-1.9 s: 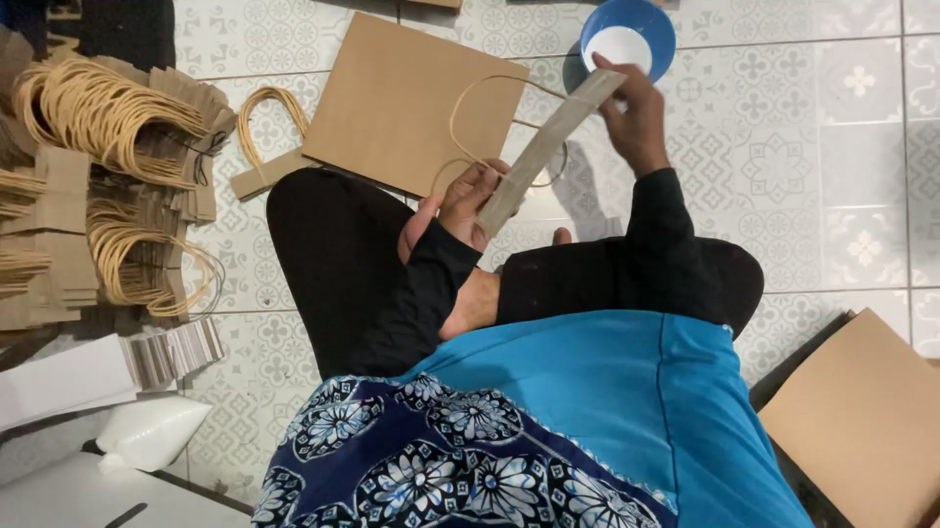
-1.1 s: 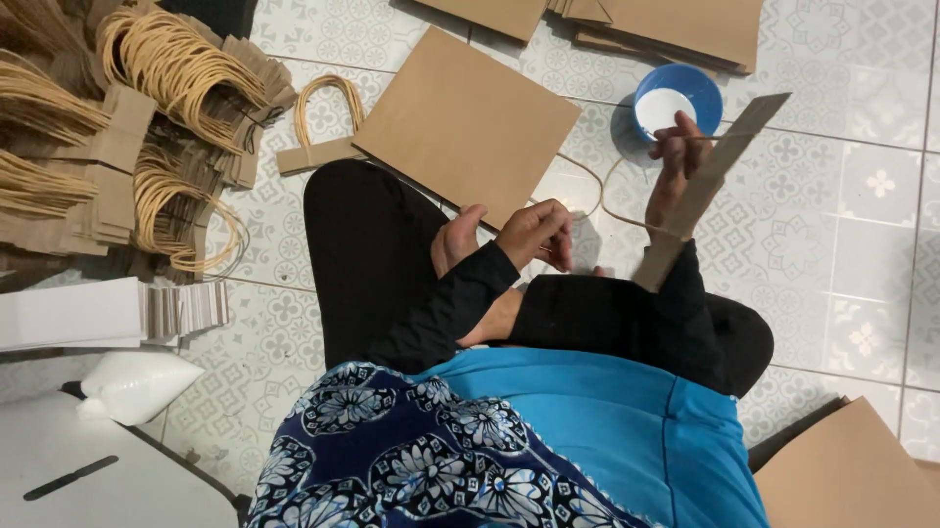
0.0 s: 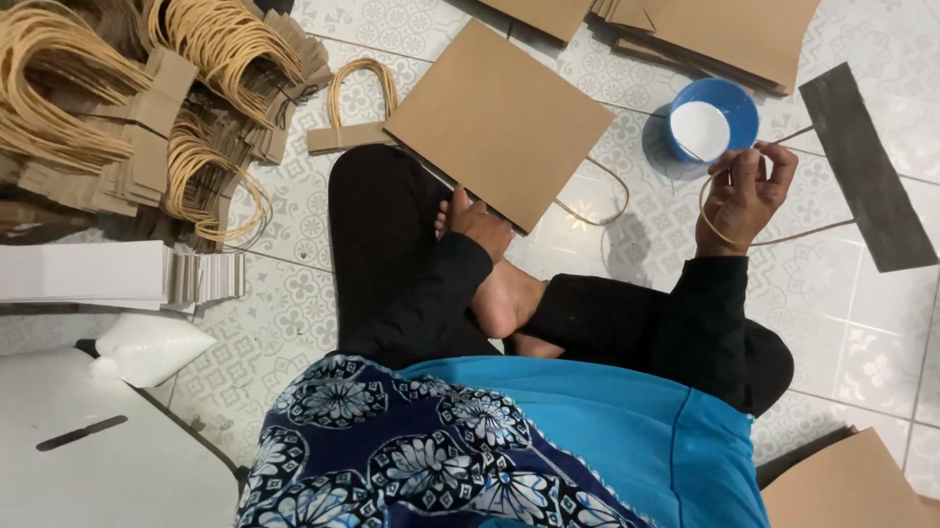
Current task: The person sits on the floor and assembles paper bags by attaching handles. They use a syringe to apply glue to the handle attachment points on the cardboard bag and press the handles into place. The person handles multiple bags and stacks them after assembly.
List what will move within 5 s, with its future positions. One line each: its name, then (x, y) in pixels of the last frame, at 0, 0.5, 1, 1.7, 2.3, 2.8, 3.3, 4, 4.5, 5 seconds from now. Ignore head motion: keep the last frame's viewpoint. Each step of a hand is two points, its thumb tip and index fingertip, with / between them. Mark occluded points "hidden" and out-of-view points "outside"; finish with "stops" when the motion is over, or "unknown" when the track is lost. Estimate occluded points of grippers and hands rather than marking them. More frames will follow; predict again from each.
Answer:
paper handle with cardboard strip: (861, 170) (865, 180) (866, 184) (643, 204) (580, 190) (571, 181) (567, 180) (584, 192) (588, 200) (590, 200)
left hand: (508, 232)/(494, 242) (535, 220)/(558, 199) (542, 186)/(548, 186) (537, 183)/(546, 169) (535, 180)/(548, 166) (534, 179)/(547, 162) (537, 181)/(550, 158) (544, 197)/(557, 172) stops
right hand: (752, 149)/(759, 155) (756, 157)/(759, 165) (750, 156)/(754, 164) (645, 204)/(647, 202) (626, 179)/(626, 178) (625, 167)/(626, 167) (623, 163)/(618, 162) (605, 171)/(606, 171) stops

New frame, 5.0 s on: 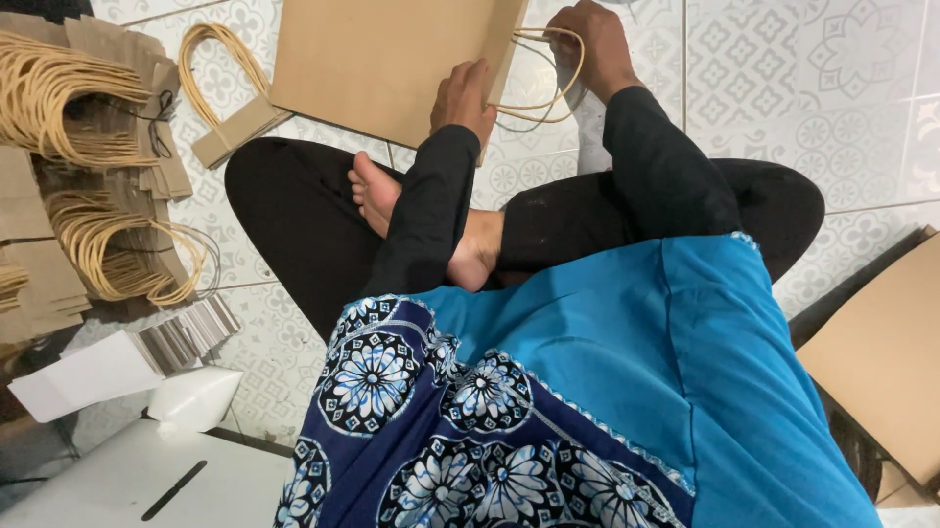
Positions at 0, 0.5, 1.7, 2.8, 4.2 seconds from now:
left hand: (488, 108)/(484, 67) (493, 119)/(488, 70) (491, 58)/(506, 29) (529, 49)/(521, 16) (538, 39)/outside
right hand: (550, 36)/(548, 32) (567, 40)/(558, 29) (567, 43)/(558, 42) (562, 54)/(562, 45) (562, 55)/(561, 45)

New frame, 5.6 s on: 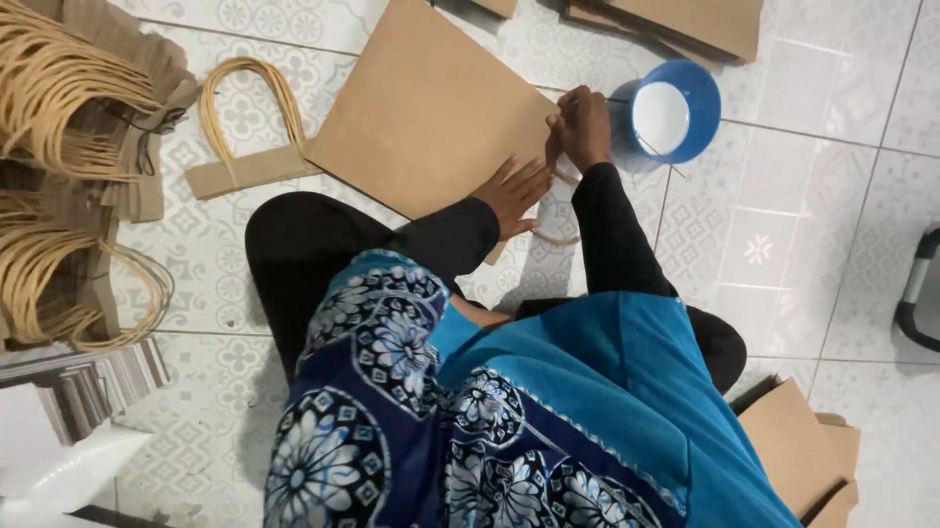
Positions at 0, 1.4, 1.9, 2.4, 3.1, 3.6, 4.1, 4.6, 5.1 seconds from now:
paper handle with cardboard strip: (558, 210) (759, 128) hidden hidden hidden hidden hidden hidden hidden
brown paper bag: (433, 125) (485, 43) outside outside outside outside stops
brown paper bag with barcode: (683, 21) (683, 21) (683, 21) (683, 21) (683, 21) (658, 38) (671, 11) (710, 20) (674, 119)
left hand: (539, 225)/(552, 181) (323, 26)/outside unknown

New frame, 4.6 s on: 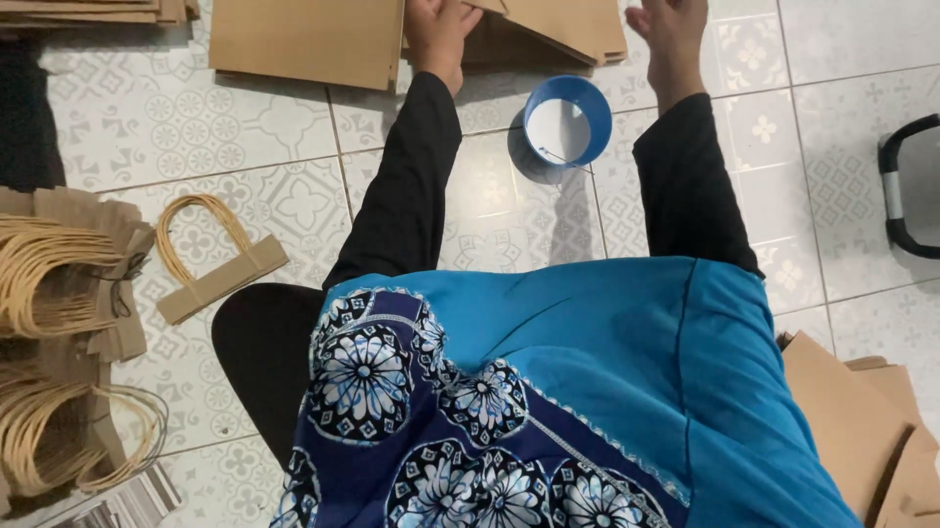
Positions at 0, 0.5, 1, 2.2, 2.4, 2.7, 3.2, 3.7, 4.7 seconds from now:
brown paper bag with barcode: (551, 21) (508, 121) (420, 185) (426, 188) (440, 203) stops
paper handle with cardboard strip: (220, 277) (220, 277) (220, 277) (220, 277) (220, 277) (242, 240) (238, 236) (209, 215) (429, 213)
left hand: outside (332, 98)/(305, 49) (326, 210)/(305, 200) (302, 194)/(296, 183) (245, 240)/(234, 221) (237, 251)/(235, 236) (233, 248)/(221, 229) (219, 224)/(201, 206) (431, 198)/(398, 193)
right hand: outside (589, 81)/(563, 74) (511, 190)/(523, 152) (503, 218)/(522, 185) (511, 215)/(523, 189) (507, 219)/(521, 195) (508, 219)/(524, 188) (505, 218)/(522, 189) (508, 227)/(511, 192)

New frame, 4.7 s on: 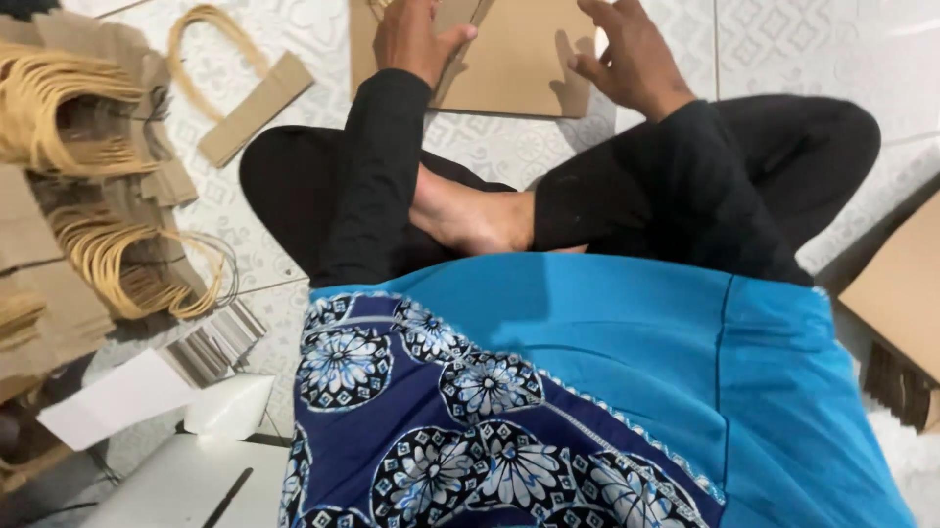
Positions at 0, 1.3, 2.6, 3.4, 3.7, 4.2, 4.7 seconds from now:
paper handle with cardboard strip: (458, 37) outside (541, 13) (522, 19) (505, 14) (512, 2) outside
paper handle with cardboard strip: hidden hidden (463, 14) (247, 79) (257, 80) stops
left hand: (469, 28)/(426, 22) (478, 41)/(460, 4) (301, 25)/(290, 23) (184, 48)/(186, 56) (280, 1)/(272, 14) outside outside
right hand: (573, 58)/(579, 1) (534, 12)/(529, 0) outside outside outside outside outside

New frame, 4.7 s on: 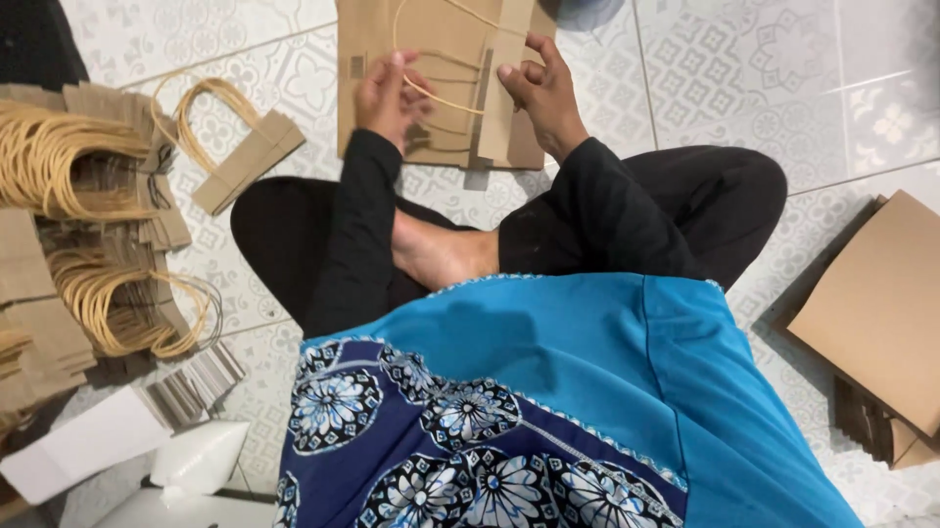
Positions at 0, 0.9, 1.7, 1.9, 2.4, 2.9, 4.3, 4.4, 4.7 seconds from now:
paper handle with cardboard strip: (504, 76) (486, 32) (503, 20) (501, 20) (510, 26) (516, 26) (517, 18) stops
left hand: (403, 59)/(422, 60) (476, 63)/(469, 49) (493, 60)/(487, 46) (494, 63)/(485, 46) (502, 69)/(493, 48) (509, 68)/(497, 47) stops
right hand: (504, 67)/(516, 43) (615, 3)/(617, 2) (602, 1)/(597, 8) (597, 1)/(596, 9) (611, 3)/(601, 15) (602, 11)/(600, 10) outside outside outside

